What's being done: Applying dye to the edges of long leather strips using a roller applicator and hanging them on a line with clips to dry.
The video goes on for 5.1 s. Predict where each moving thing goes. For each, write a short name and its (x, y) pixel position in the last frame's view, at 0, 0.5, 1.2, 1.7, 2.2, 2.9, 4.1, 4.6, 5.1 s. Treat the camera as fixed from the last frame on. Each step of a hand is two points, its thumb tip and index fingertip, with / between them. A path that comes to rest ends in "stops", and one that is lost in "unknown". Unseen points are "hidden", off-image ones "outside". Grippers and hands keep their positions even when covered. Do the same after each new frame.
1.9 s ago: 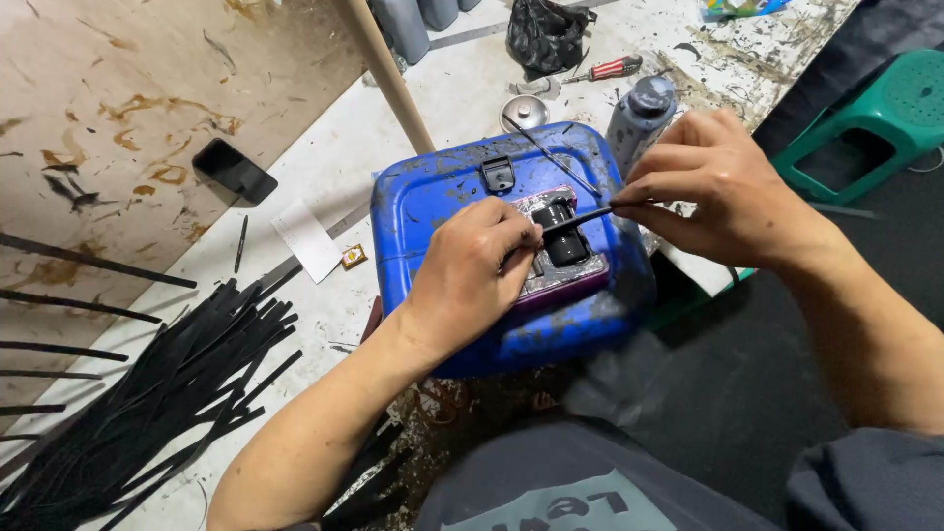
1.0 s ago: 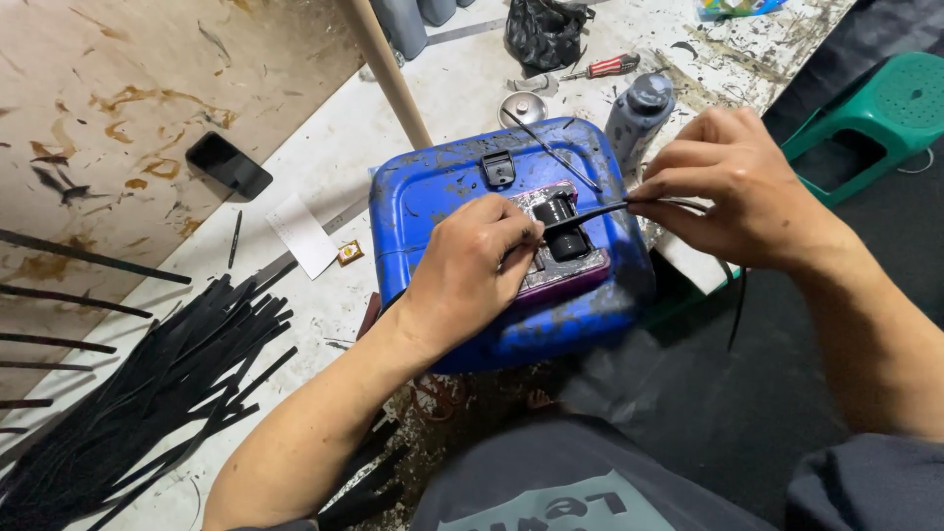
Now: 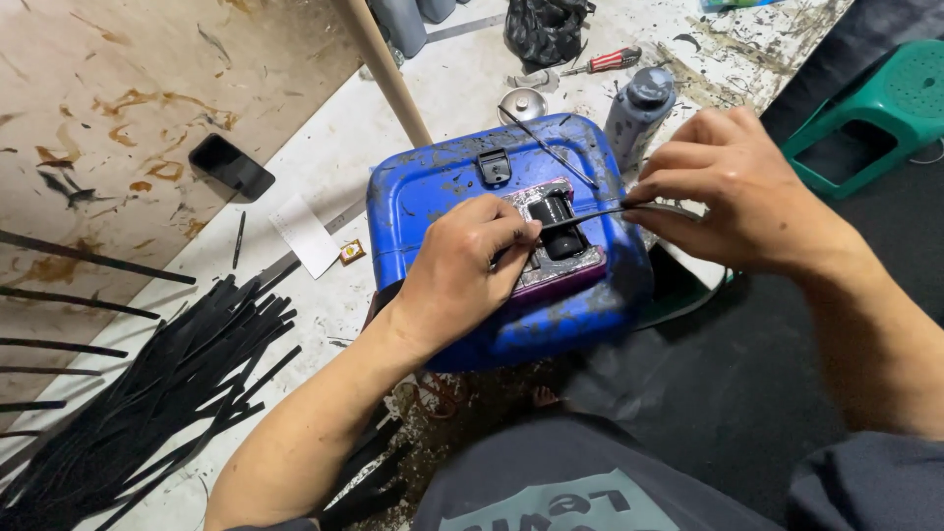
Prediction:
long black leather strip: (587, 215) (577, 222) (569, 223) (575, 220) (574, 222) (559, 228) stops
left hand: (535, 234)/(526, 243) (536, 234)/(528, 246) (532, 238)/(530, 241) (538, 236)/(529, 246) (537, 235)/(531, 244) (537, 239)/(533, 245) (532, 242)/(542, 227) (528, 242)/(546, 224) (523, 245)/(536, 227)
right hand: (625, 221)/(630, 207) (600, 236)/(600, 214) (599, 228)/(603, 216) (610, 226)/(617, 211) (606, 221)/(606, 210) (577, 232)/(579, 222) (576, 234)/(575, 216) (573, 233)/(577, 221) (590, 224)/(590, 215)

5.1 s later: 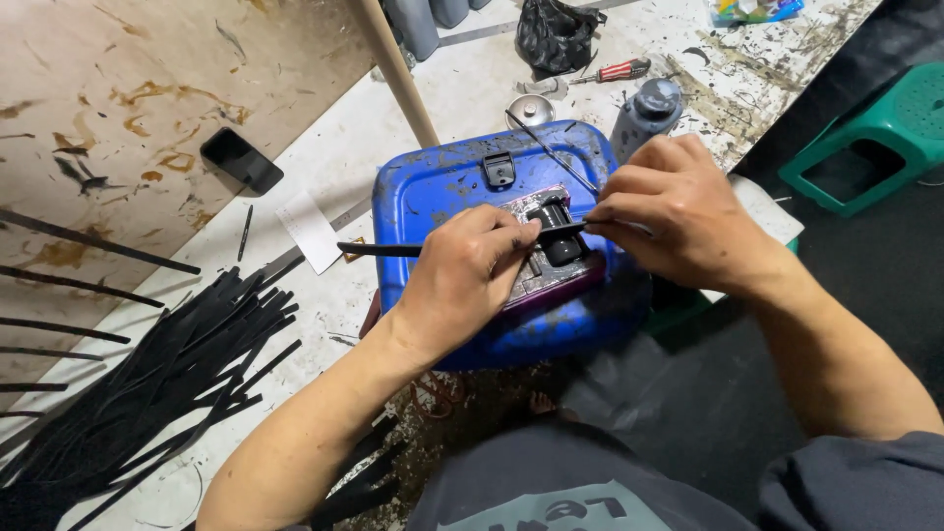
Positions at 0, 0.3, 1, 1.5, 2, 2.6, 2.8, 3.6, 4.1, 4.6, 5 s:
long black leather strip: (562, 229) (558, 232) (574, 221) (574, 219) (569, 220) (583, 215) (596, 210) (602, 200) (601, 204) (694, 250) (681, 322)
left hand: (525, 246)/(539, 229) (527, 246)/(541, 229) (532, 235)/(546, 223) (525, 235)/(541, 220) (526, 234)/(536, 223) (544, 221)/(556, 221) (558, 210)/(553, 215) (566, 209)/(583, 177) (565, 203)/(578, 166) (648, 269)/(655, 261) (658, 346)/(665, 336)
right hand: (592, 228)/(592, 219) (575, 237)/(578, 226) (606, 224)/(612, 215) (609, 222)/(616, 214) (596, 224)/(604, 207) (600, 207)/(608, 199) (617, 198)/(627, 193) (635, 171)/(661, 200) (633, 173)/(654, 207) (709, 264)/(728, 270) (699, 343)/(710, 345)

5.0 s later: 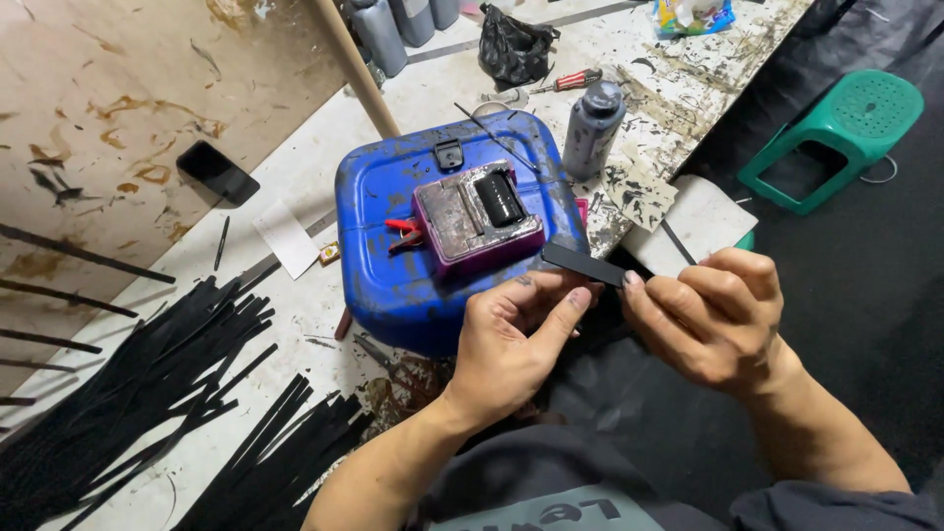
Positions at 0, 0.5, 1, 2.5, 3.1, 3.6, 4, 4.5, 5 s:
long black leather strip: (605, 271) (574, 351) (559, 382) outside outside outside outside outside outside
left hand: (586, 295)/(594, 287) (558, 358)/(564, 363) (547, 386)/(552, 398) outside outside outside outside outside outside
right hand: (620, 288)/(628, 287) (600, 354)/(611, 380) (578, 386)/(591, 401) outside outside outside outside outside outside

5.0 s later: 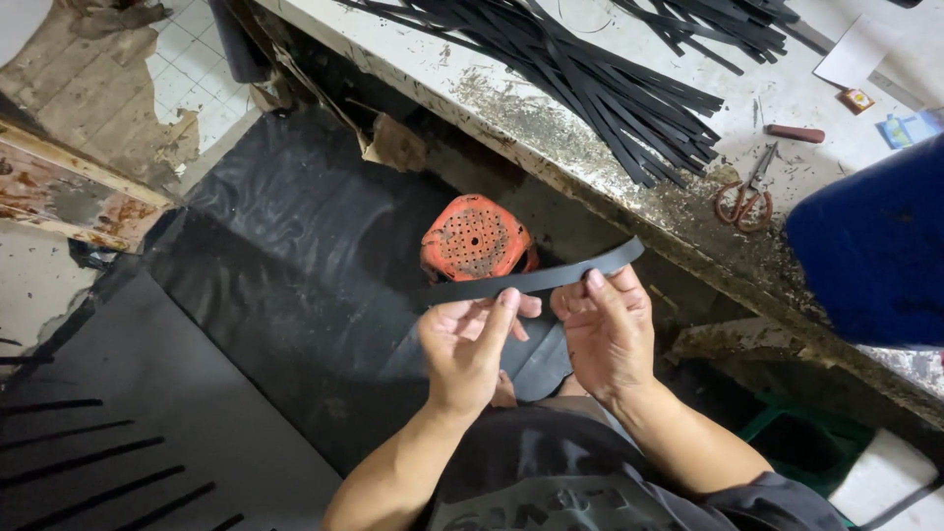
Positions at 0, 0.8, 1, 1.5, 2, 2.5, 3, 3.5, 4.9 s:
long black leather strip: (543, 279) (534, 263) (529, 262) (516, 252) (507, 241) (492, 234) (432, 228) (395, 220) (355, 52)
left hand: (517, 298)/(521, 297) (483, 287)/(488, 289) (486, 281)/(489, 285) (450, 283)/(464, 314) (454, 270)/(472, 290) (413, 282)/(430, 292) (416, 260)/(419, 252) (384, 254)/(386, 242) (275, 141)/(289, 145)
right hand: (592, 274)/(591, 277) (616, 243)/(609, 243) (589, 249)/(590, 250) (603, 229)/(607, 231) (585, 222)/(586, 234) (694, 166)/(708, 178) (538, 242)/(529, 241) (505, 260)/(495, 258) outside/(531, 3)

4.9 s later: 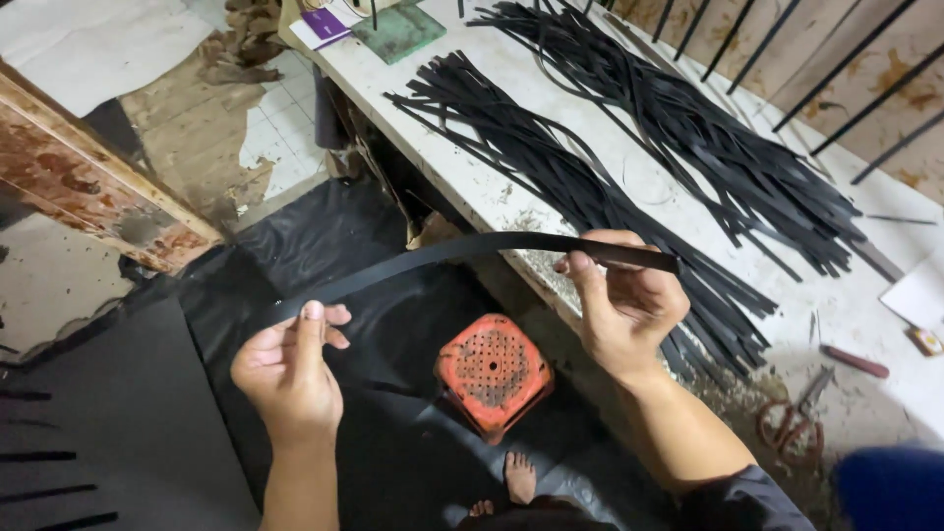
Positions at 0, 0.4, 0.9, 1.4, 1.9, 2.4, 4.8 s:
long black leather strip: (413, 258) (409, 178) (422, 106) (448, 66) outside outside outside
left hand: (314, 308)/(327, 311) (318, 233)/(319, 224) (325, 162)/(322, 151) (353, 138)/(361, 149) outside/(390, 9) outside outside
right hand: (577, 257)/(596, 267) (572, 158)/(583, 162) (592, 76)/(605, 77) (579, 29)/(596, 35) outside unknown

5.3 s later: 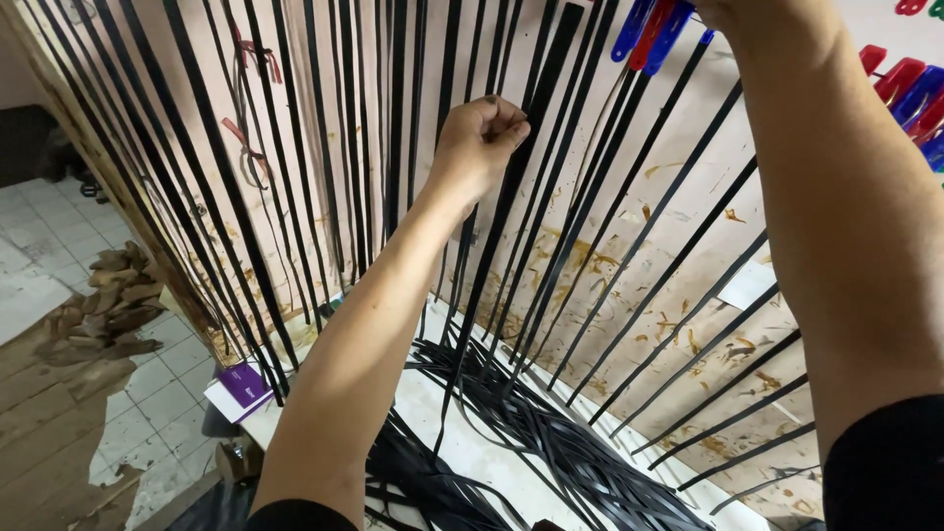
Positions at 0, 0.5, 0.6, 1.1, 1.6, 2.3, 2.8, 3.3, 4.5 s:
long black leather strip: (501, 214) (502, 215) (504, 216) (517, 225) (474, 212) (431, 212) (444, 209) (437, 235) (437, 235)
left hand: (523, 128)/(529, 126) (530, 129)/(533, 123) (531, 129)/(534, 124) (525, 133)/(529, 118) (463, 229)/(476, 200) (424, 247)/(434, 215) (427, 249)/(436, 216) (438, 273)/(432, 253) outside

